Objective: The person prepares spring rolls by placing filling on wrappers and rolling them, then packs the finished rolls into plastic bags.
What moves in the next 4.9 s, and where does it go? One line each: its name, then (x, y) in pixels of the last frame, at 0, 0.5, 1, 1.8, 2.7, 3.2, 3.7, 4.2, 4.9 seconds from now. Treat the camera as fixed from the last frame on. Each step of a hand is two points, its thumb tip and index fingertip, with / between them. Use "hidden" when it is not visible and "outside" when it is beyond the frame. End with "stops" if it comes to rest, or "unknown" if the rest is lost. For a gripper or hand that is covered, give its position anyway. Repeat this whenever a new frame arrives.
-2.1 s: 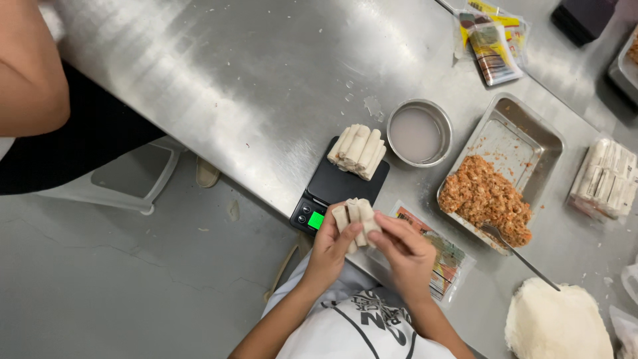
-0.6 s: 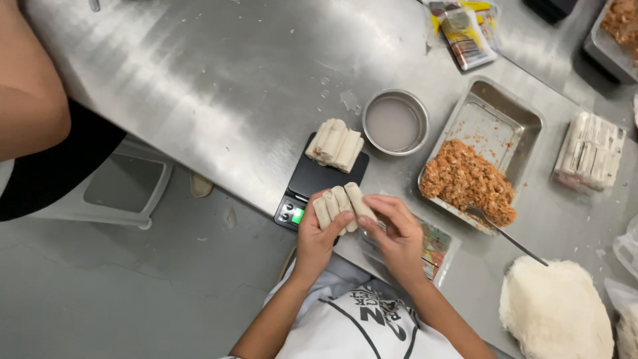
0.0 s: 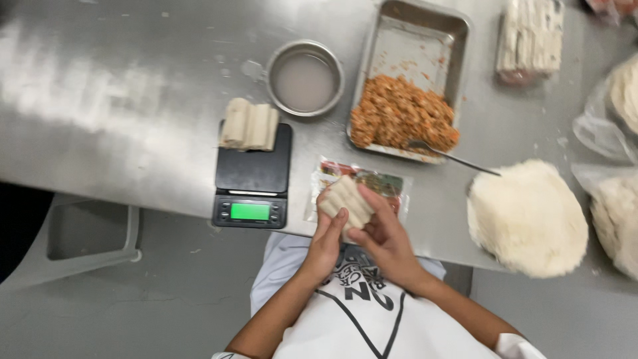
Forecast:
bunch of spring rolls: (346, 202) (433, 215) (391, 202) (348, 223) (334, 213) (327, 207) stops
small bunch of spring rolls: (266, 128) (266, 128) (266, 128) (266, 128) (266, 128) (266, 128) (266, 121) (280, 137) (382, 250)
clear printed plastic bag: (364, 195) (366, 194) (366, 195) (369, 226) (365, 219) (352, 208) (356, 204) stops
left hand: (346, 210)/(337, 186) (377, 209)/(371, 206) (388, 220)/(387, 181) (416, 251)/(421, 241) (357, 224)/(346, 200) (352, 232)/(337, 196) (268, 141)/(256, 129) (268, 157)/(269, 144) (369, 265)/(370, 237)
right hand: (353, 233)/(365, 189) (432, 239)/(453, 199) (405, 224)/(398, 188) (370, 219)/(365, 201) (355, 232)/(355, 223) (353, 223)/(351, 188) (443, 211)/(438, 208) (446, 210)/(442, 206) (380, 266)/(374, 236)

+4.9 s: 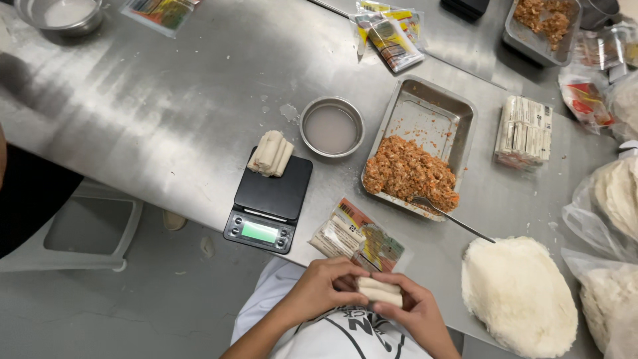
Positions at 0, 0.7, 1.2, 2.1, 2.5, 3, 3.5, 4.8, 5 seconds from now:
small bunch of spring rolls: (379, 292) (403, 320) (416, 301) (380, 247) (373, 242) (363, 237) (352, 230) stops
bunch of spring rolls: (270, 154) (270, 154) (270, 154) (270, 154) (270, 154) (270, 154) (270, 154) (369, 257) (361, 256)
clear printed plastic bag: (359, 240) (359, 240) (364, 239) (370, 255) (355, 252) (354, 247) stops
single spring roll: hidden hidden hidden hidden hidden hidden hidden (399, 262) (442, 260)
single spring roll: hidden hidden hidden hidden hidden hidden hidden (388, 262) (403, 264)
left hand: (365, 300)/(370, 274) (394, 322)/(400, 305) (398, 276)/(407, 268) (372, 226)/(366, 220) (394, 241)/(391, 243) (387, 245)/(380, 229) (320, 187)/(314, 163) (391, 273)/(376, 246) (388, 263)/(375, 240)
right hand: (375, 307)/(373, 277) (413, 340)/(405, 314) (424, 323)/(431, 297) (385, 265)/(382, 248) (382, 258)/(407, 228) (388, 254)/(399, 223) (430, 265)/(438, 244) (392, 275)/(410, 261) (437, 264)/(452, 256)

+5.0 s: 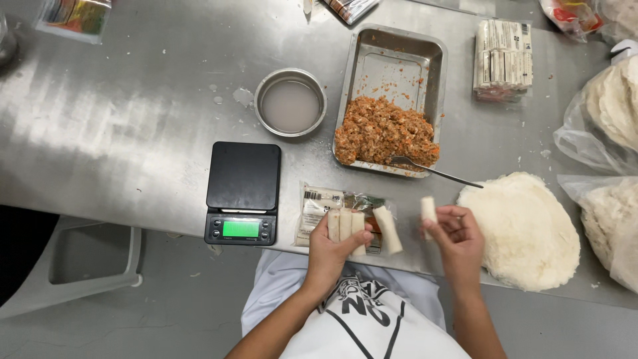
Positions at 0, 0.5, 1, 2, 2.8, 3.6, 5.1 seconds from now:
bunch of spring rolls: (346, 228) (342, 218) (352, 221) (343, 223) (342, 230) (387, 259) (357, 226)
single spring roll: (429, 215) (452, 185) stops
single spring roll: (388, 229) (423, 209) (440, 202) stops
left hand: (371, 232)/(356, 211) (360, 221)/(355, 206) (363, 225)/(360, 215) (359, 231)/(362, 202) (364, 242)/(362, 215) (380, 278)/(387, 229) (337, 206)/(350, 189)
right hand: (423, 220)/(438, 209) (417, 218)/(418, 205) (368, 231)/(378, 212) (349, 250)/(358, 215) (368, 244)/(362, 226) (397, 282)/(393, 236) (376, 239)/(370, 219)

